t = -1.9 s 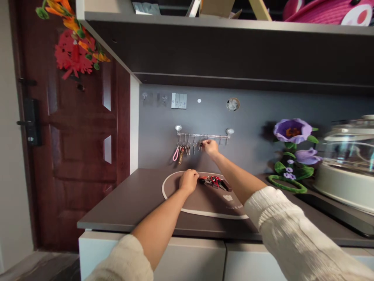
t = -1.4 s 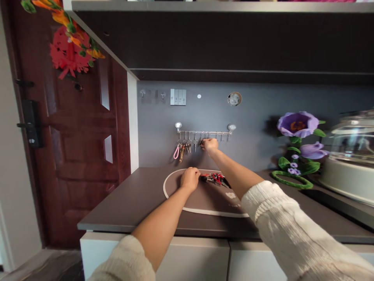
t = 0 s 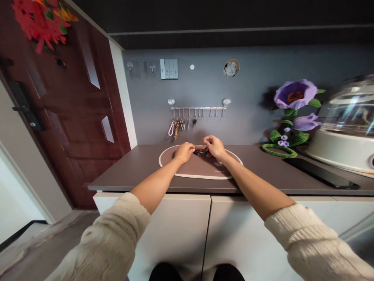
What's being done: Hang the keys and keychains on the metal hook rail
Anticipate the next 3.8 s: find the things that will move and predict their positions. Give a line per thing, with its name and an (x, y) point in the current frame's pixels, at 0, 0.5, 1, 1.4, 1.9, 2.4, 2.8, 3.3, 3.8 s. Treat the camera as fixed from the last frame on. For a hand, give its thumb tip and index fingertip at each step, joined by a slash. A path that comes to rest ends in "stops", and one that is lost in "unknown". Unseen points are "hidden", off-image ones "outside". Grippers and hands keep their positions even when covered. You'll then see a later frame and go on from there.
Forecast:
small bunch of black-headed keys: (198, 151) (198, 151) (199, 152) (198, 152) (197, 151) (196, 148) (195, 148) (198, 148) (201, 141)
right hand: (205, 141)/(203, 140) (205, 147)/(202, 147) (205, 146)/(202, 146) (204, 147)/(202, 147) (202, 147)/(200, 147) (198, 147)/(197, 146) (197, 145)/(198, 145) (200, 143)/(201, 145) (203, 135)/(203, 138)

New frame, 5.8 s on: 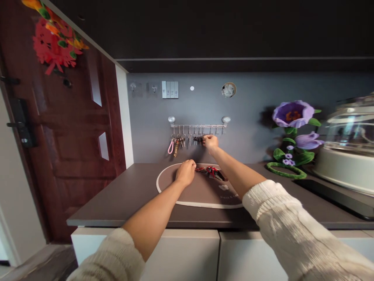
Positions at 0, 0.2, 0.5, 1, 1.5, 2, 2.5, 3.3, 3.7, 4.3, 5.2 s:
keys with red strap keychain: (209, 170) (209, 170) (209, 170) (209, 170) (209, 172) (211, 169) (212, 162) (207, 161) (208, 162) (205, 164) (204, 168)
left hand: (193, 165)/(196, 168) (194, 165)/(196, 168) (194, 165)/(196, 168) (196, 166)/(197, 169) (196, 167)/(198, 170) (199, 168)/(201, 170) (203, 168)/(204, 168) (207, 170)/(203, 168) (209, 167)/(202, 168) (200, 158)/(199, 160) (202, 159)/(201, 160)

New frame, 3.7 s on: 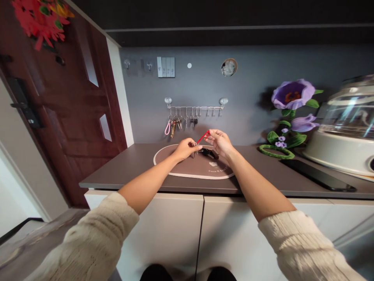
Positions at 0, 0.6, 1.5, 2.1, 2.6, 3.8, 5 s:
keys with red strap keychain: (200, 140) (198, 143) (197, 146) (204, 130) (202, 122) (201, 126) (200, 127)
left hand: (202, 146)/(196, 147) (195, 138)/(194, 140) (196, 138)/(196, 139) (192, 143)/(193, 147) (191, 144)/(192, 148) (190, 145)/(192, 148) (192, 148)/(193, 150)
right hand: (209, 129)/(210, 133) (204, 140)/(205, 140) (199, 139)/(199, 141) (205, 122)/(206, 124) (204, 115)/(204, 116) (201, 121)/(202, 123) (202, 151)/(200, 151)

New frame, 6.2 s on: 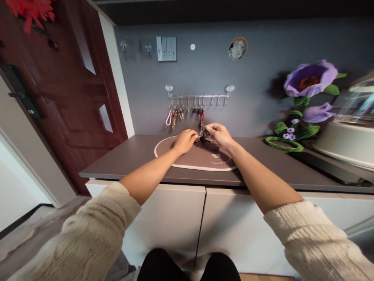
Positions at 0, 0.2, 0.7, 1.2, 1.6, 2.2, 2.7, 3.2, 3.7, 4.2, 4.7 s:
keys with black fob and brown leather tag: (203, 135) (204, 136) (201, 139) (199, 139) (200, 139) (209, 132) (213, 116) (212, 117) stops
right hand: (205, 125)/(206, 129) (204, 127)/(205, 129) (203, 131)/(205, 132) (201, 134)/(201, 132) (202, 132)/(203, 133) (212, 117)/(215, 121) (216, 105)/(217, 106) (215, 108)/(215, 108) (215, 113)/(215, 112) (209, 135)/(209, 135) (208, 144)/(205, 144)

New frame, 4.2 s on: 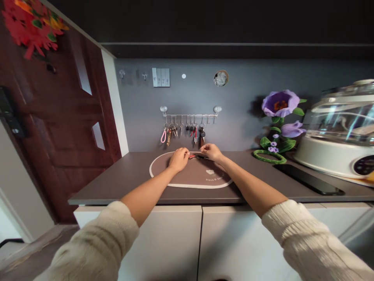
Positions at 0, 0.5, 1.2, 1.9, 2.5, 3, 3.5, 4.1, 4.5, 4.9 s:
bunch of silver and dark keys: (201, 157) (200, 158) (201, 157) (202, 158) (204, 153) (211, 139) (212, 130) (209, 133) stops
left hand: (188, 153)/(189, 155) (191, 150)/(193, 152) (197, 154)/(199, 153) (198, 152)/(199, 153) (198, 150)/(199, 151) (196, 150)/(198, 153) (196, 150)/(198, 153) (195, 149)/(196, 151) (192, 148)/(194, 151) (188, 146)/(190, 149)
right hand: (201, 151)/(201, 151) (201, 159)/(198, 160) (202, 155)/(205, 157) (200, 152)/(202, 153) (203, 149)/(205, 150) (211, 134)/(213, 136) (213, 125)/(214, 124) (209, 125)/(210, 127) (209, 126)/(209, 128) (211, 130)/(211, 130)

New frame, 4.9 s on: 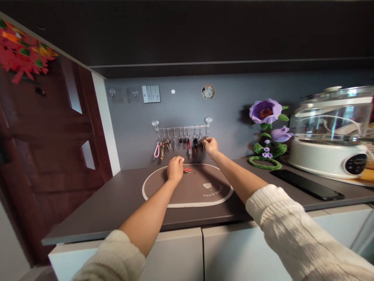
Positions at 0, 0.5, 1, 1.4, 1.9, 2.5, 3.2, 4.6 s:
small key with reddish tag: (187, 170) (187, 170) (184, 170) (182, 170) (182, 167) (183, 165) (188, 158) (209, 141)
left hand: (182, 159)/(184, 161) (175, 165)/(179, 166) (174, 170)/(178, 169) (174, 170)/(178, 169) (179, 165)/(181, 166) (181, 160)/(183, 162) (183, 158)/(185, 159) (188, 164)/(190, 166)
right hand: (204, 141)/(204, 140) (191, 160)/(190, 160) (185, 170)/(184, 170) (184, 169)/(184, 170) (186, 165)/(185, 167) (183, 161)/(185, 161) (189, 154)/(190, 155) (209, 136)/(210, 138)

